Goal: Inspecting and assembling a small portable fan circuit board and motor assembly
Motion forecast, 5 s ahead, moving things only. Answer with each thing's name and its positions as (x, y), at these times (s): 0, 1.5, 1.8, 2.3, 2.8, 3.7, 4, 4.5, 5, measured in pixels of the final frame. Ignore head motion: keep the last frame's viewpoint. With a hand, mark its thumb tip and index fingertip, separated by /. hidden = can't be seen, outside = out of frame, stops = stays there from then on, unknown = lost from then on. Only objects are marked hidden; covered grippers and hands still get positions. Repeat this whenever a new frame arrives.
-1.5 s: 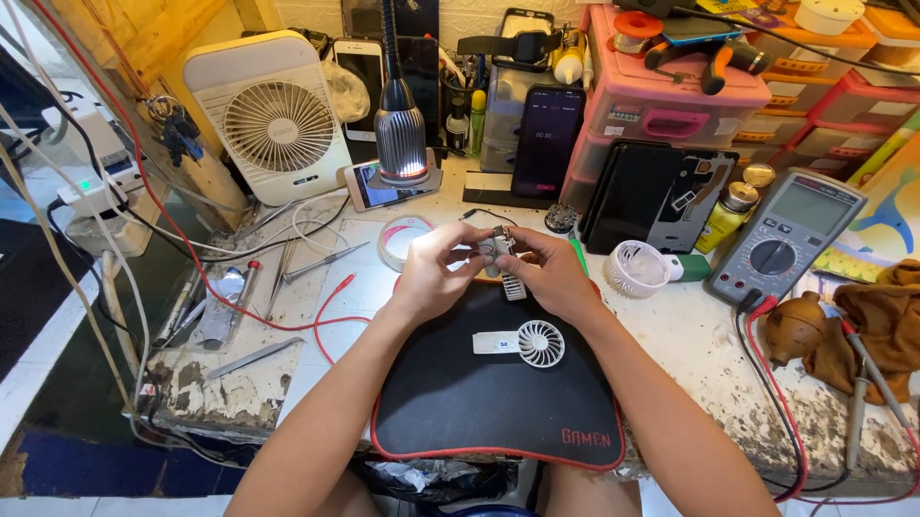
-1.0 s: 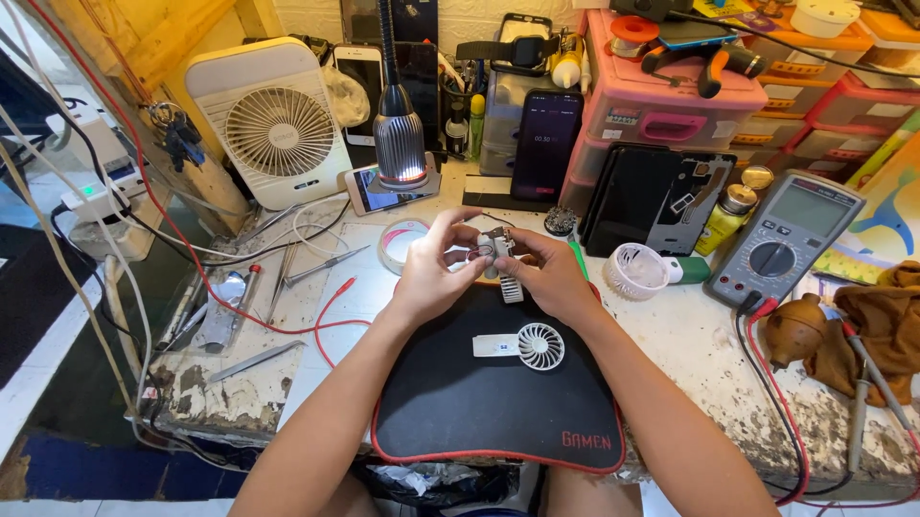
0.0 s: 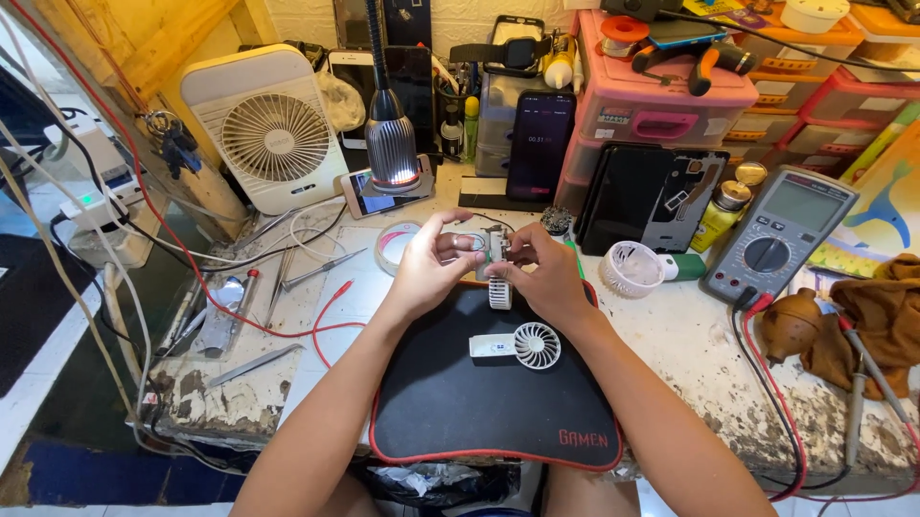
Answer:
left hand: (480, 259)/(468, 215) (489, 263)/(466, 214) (492, 267)/(477, 226) (485, 283)/(476, 240) (481, 302)/(476, 247) (458, 306)/(473, 305) (450, 313)/(470, 306) (460, 288)/(465, 289) (461, 269)/(467, 267)
right hand: (490, 265)/(519, 250) (488, 284)/(494, 235) (493, 285)/(495, 237) (502, 288)/(489, 246) (503, 305)/(490, 261) (504, 279)/(490, 267) (504, 282)/(490, 263) (502, 288)/(488, 255) (494, 288)/(488, 271)

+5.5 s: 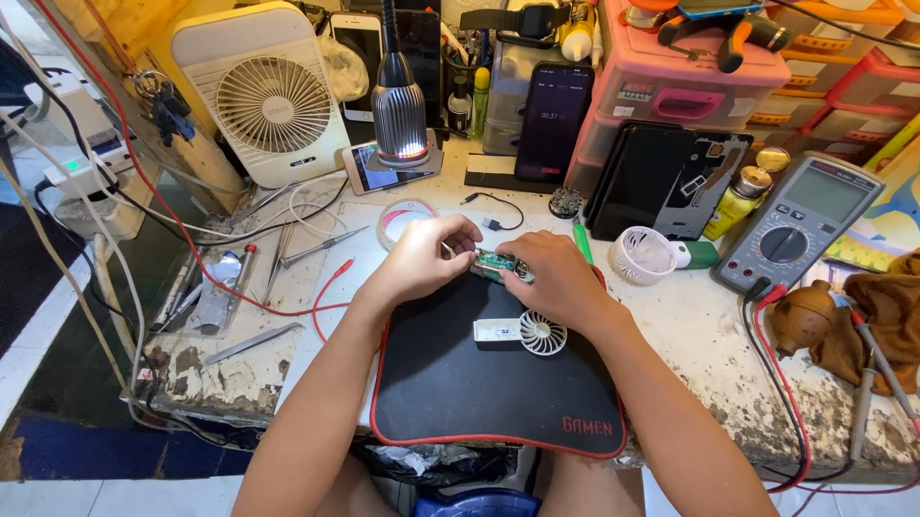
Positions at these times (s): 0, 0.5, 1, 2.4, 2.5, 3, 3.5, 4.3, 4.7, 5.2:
left hand: (469, 259)/(477, 245) (474, 265)/(475, 256) (470, 259)/(473, 260) (477, 266)/(467, 264) (476, 265)/(468, 265) (474, 269)/(463, 269) (477, 266)/(469, 269) (476, 258)/(474, 259) (480, 262)/(474, 268) (480, 264)/(473, 269)

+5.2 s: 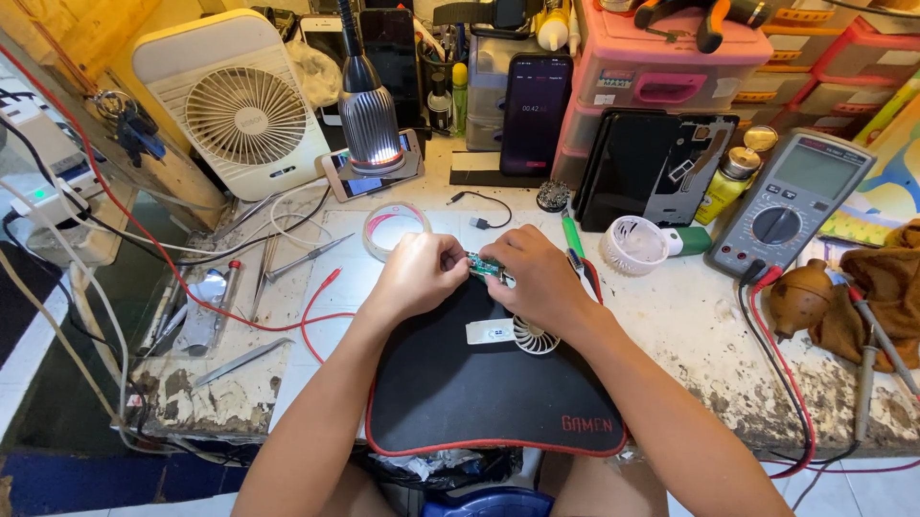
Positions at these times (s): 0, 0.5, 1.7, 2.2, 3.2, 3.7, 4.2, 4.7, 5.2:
left hand: (467, 264)/(461, 269) (457, 253)/(456, 258) (468, 268)/(463, 268) (464, 265)/(462, 269) (466, 266)/(458, 269) (469, 269)/(460, 271) (462, 261)/(464, 272) (450, 285)/(459, 284) (463, 267)/(469, 266)

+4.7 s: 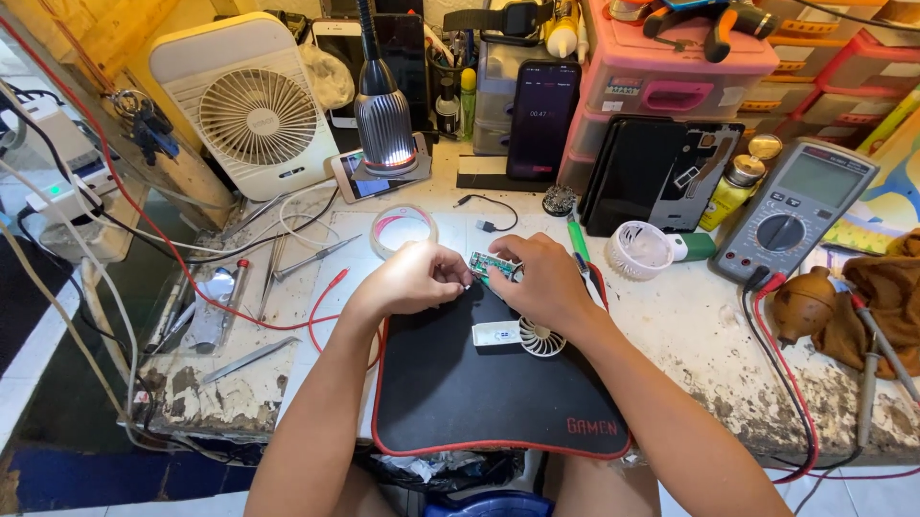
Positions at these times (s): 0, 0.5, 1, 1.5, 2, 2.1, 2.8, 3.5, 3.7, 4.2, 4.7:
left hand: (456, 288)/(465, 286) (470, 270)/(475, 269) (469, 271)/(471, 271) (470, 272)/(473, 271) (469, 277)/(471, 275) stops

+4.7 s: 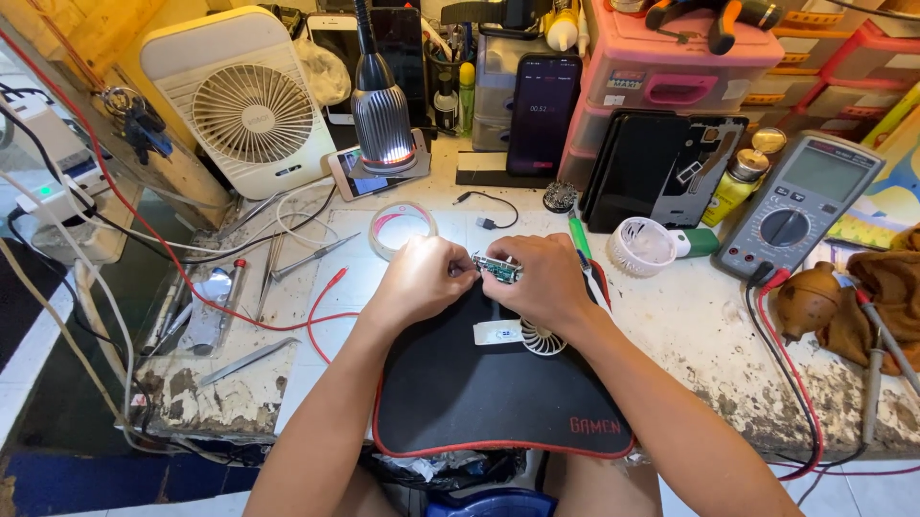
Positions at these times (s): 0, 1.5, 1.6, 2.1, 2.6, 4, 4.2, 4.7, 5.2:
small white fan body with green circuit board and battery: (499, 269) (492, 267) (493, 267) (495, 269) (495, 264) (508, 255) (506, 252) (497, 245) (495, 242)
left hand: (471, 276)/(471, 275) (470, 271)/(479, 254) (471, 271)/(479, 255) (473, 276)/(479, 257) (470, 261)/(478, 242) (485, 257)/(485, 234) (485, 249)/(482, 224) (479, 236)/(479, 208) (477, 235)/(483, 207)
right hand: (484, 272)/(485, 256) (481, 272)/(482, 258) (482, 271)/(483, 259) (484, 274)/(485, 257) (497, 275)/(484, 245) (506, 262)/(508, 230) (501, 256)/(507, 233) (498, 247)/(491, 225) (496, 251)/(493, 219)

